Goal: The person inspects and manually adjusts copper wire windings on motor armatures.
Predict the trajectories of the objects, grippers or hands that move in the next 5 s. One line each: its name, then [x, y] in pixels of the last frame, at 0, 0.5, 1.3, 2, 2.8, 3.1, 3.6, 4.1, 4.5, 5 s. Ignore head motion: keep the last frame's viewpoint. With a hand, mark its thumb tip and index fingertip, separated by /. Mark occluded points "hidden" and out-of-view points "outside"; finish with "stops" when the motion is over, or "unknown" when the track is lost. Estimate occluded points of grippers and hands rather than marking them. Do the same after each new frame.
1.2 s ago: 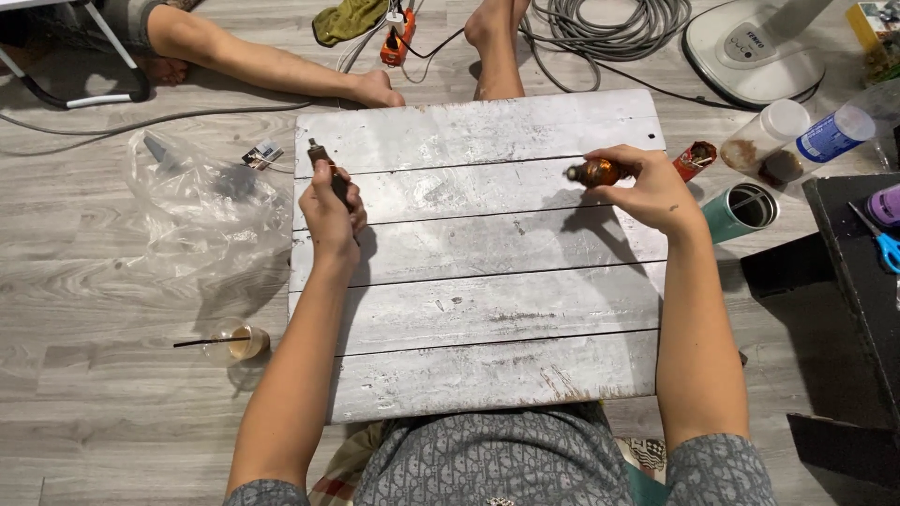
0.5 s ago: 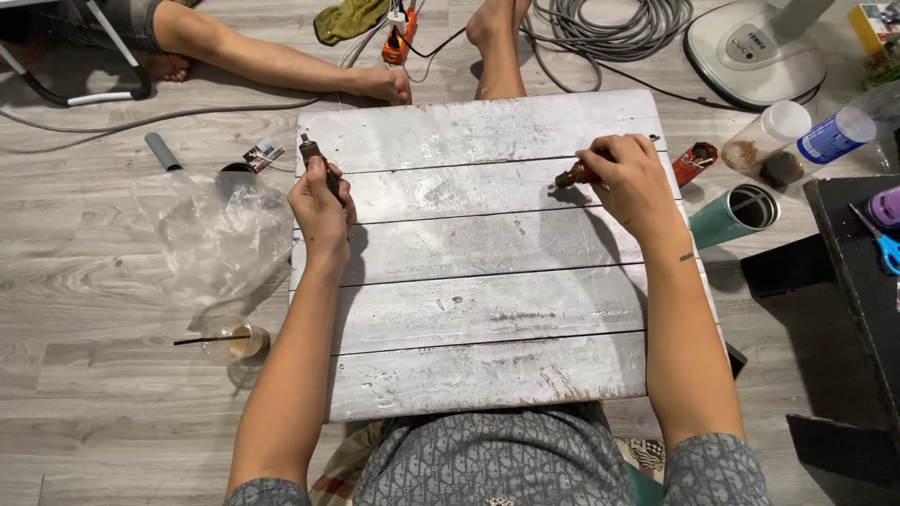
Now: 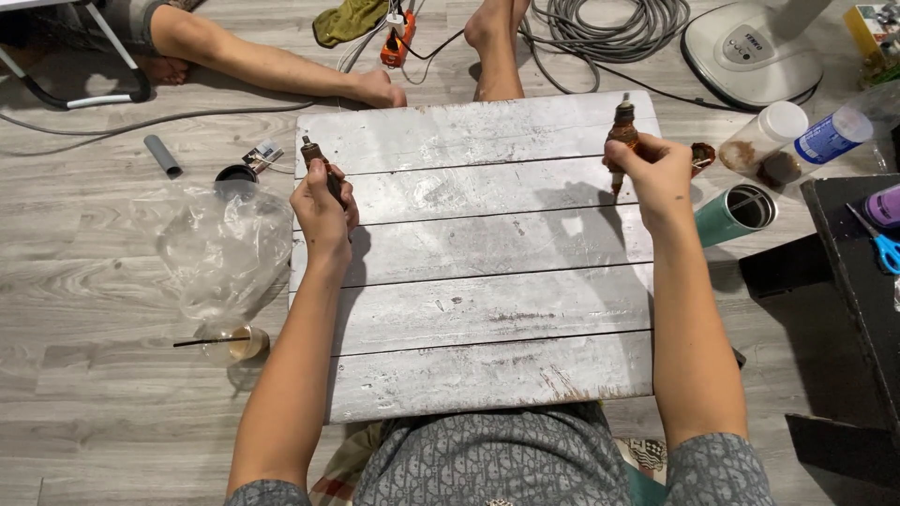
slim dark motor armature: [326, 173] [306, 177] [280, 176] [289, 171] [256, 162] [367, 185] [437, 244] [438, 243] [454, 285] [442, 278]
thick copper-wound motor armature: [622, 143] [636, 177] [629, 187] [642, 176] [635, 191] stops
left hand: [311, 160]/[340, 178] [284, 156]/[314, 171] [256, 158]/[288, 171] [269, 153]/[298, 168] [242, 146]/[275, 167] [387, 180]/[385, 204] [465, 249]/[443, 260] [446, 266]/[437, 256] [457, 306]/[446, 300] [449, 300]/[443, 293]
right hand: [607, 146]/[619, 135] [658, 173]/[597, 162] [618, 211]/[610, 180] [636, 191]/[626, 160] [631, 210]/[626, 175] [509, 204]/[496, 161] [464, 244]/[470, 259] [466, 260]/[472, 273] [468, 245]/[473, 257] [469, 261]/[464, 268]

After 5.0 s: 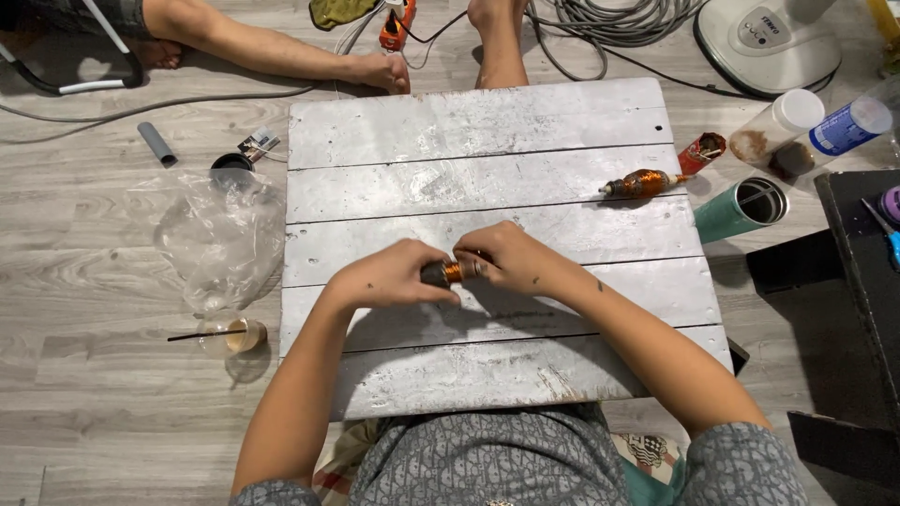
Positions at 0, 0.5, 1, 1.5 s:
slim dark motor armature: [443, 273] [437, 240] [448, 266] [429, 220]
left hand: [450, 295]/[444, 288] [445, 262]/[433, 256] [447, 289]/[440, 283] [446, 243]/[433, 243]
right hand: [471, 255]/[465, 262] [466, 256]/[466, 265] [470, 237]/[472, 242] [466, 244]/[467, 251]

